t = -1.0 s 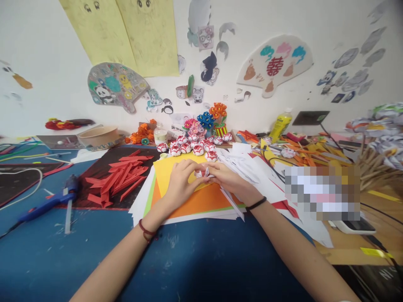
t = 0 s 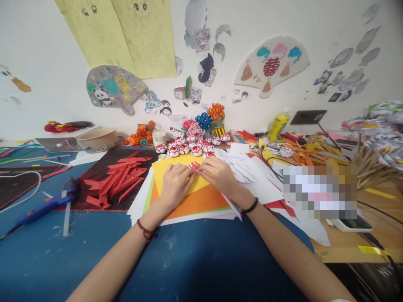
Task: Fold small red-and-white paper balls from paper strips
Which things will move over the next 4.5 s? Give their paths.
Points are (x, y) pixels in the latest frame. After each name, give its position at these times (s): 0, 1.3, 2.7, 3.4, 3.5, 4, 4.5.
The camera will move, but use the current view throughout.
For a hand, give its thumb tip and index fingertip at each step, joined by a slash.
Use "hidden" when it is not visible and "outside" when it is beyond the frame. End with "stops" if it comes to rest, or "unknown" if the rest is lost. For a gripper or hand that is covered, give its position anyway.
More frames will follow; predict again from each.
red-and-white folded paper ball: (195, 168) (195, 170) (200, 174) (198, 174) (197, 173) (202, 172) (202, 176)
right hand: (199, 171)/(199, 172) (199, 177)/(201, 179) (202, 169)/(202, 171) (195, 173)/(201, 174) (195, 171)/(200, 173) (202, 165)/(198, 170) (201, 177)/(199, 181)

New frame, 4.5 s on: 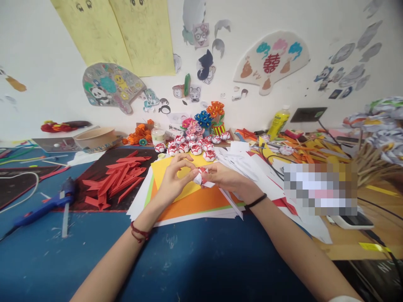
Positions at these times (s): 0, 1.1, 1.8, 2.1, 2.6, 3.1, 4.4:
red-and-white folded paper ball: (202, 175) (201, 169) (199, 167) (192, 165) (195, 165) stops
right hand: (201, 176)/(199, 180) (202, 161)/(197, 169) (196, 169)/(198, 168) (201, 168)/(199, 168) (197, 172)/(198, 168) (201, 171)/(201, 177) (201, 172)/(201, 174)

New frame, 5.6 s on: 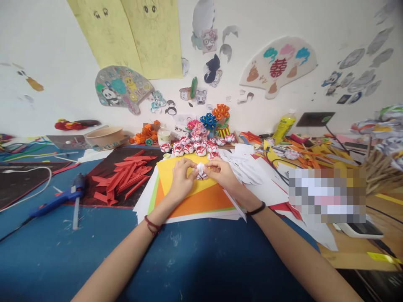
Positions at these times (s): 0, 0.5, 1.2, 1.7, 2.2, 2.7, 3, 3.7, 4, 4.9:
left hand: (198, 169)/(198, 171) (199, 169)/(197, 169) (200, 167)/(198, 171) (193, 161)/(196, 161) (203, 172)/(200, 163) (203, 174)/(199, 174) (203, 176)/(200, 178) (201, 174)/(198, 177) (198, 174)/(199, 173) (202, 172)/(201, 177)
right hand: (204, 168)/(204, 169) (210, 161)/(205, 162) (206, 172)/(199, 174) (203, 180)/(199, 162) (204, 174)/(205, 157) (205, 171)/(199, 163) (204, 168)/(207, 177) (205, 165)/(207, 177) (201, 174)/(204, 176) (205, 178)/(202, 175)

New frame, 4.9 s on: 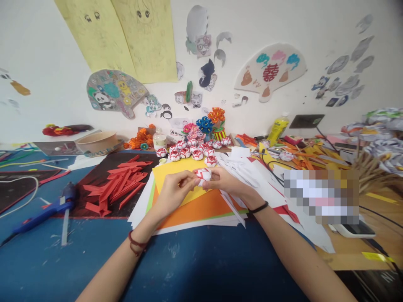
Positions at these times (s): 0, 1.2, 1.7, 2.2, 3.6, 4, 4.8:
left hand: (200, 179)/(199, 184) (195, 178)/(195, 178) (197, 175)/(196, 178) (198, 178)/(196, 182) (193, 177)/(192, 177) (197, 176)/(195, 179) (192, 174)/(193, 174)
right hand: (202, 186)/(200, 181) (200, 182)/(197, 159) (200, 183)/(197, 159) (200, 187)/(196, 162) stops

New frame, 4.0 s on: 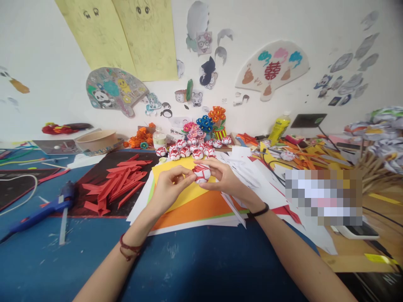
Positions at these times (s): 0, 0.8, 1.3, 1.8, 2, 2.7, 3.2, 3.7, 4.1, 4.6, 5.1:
right hand: (201, 186)/(195, 161) (201, 186)/(194, 162) (200, 186)/(194, 163) (200, 188)/(194, 165) (201, 191)/(193, 167) (204, 177)/(200, 161) (204, 176)/(199, 167) (204, 177)/(203, 167) (205, 179)/(203, 168) (205, 180)/(202, 168) (206, 178)/(198, 168)

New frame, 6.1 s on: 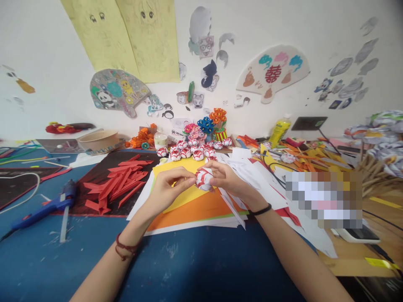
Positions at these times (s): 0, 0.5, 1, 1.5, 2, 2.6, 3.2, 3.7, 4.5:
red-and-white folded paper ball: (204, 179) (203, 178) (203, 170) (204, 172) (203, 172) (203, 171) (203, 172) stops
right hand: (207, 182)/(202, 171) (205, 183)/(201, 171) (210, 162)/(197, 161) (210, 163)/(199, 165) (201, 180)/(197, 172) (201, 180)/(198, 171) (201, 181)/(198, 173) (202, 183)/(194, 164) (203, 184)/(194, 165)

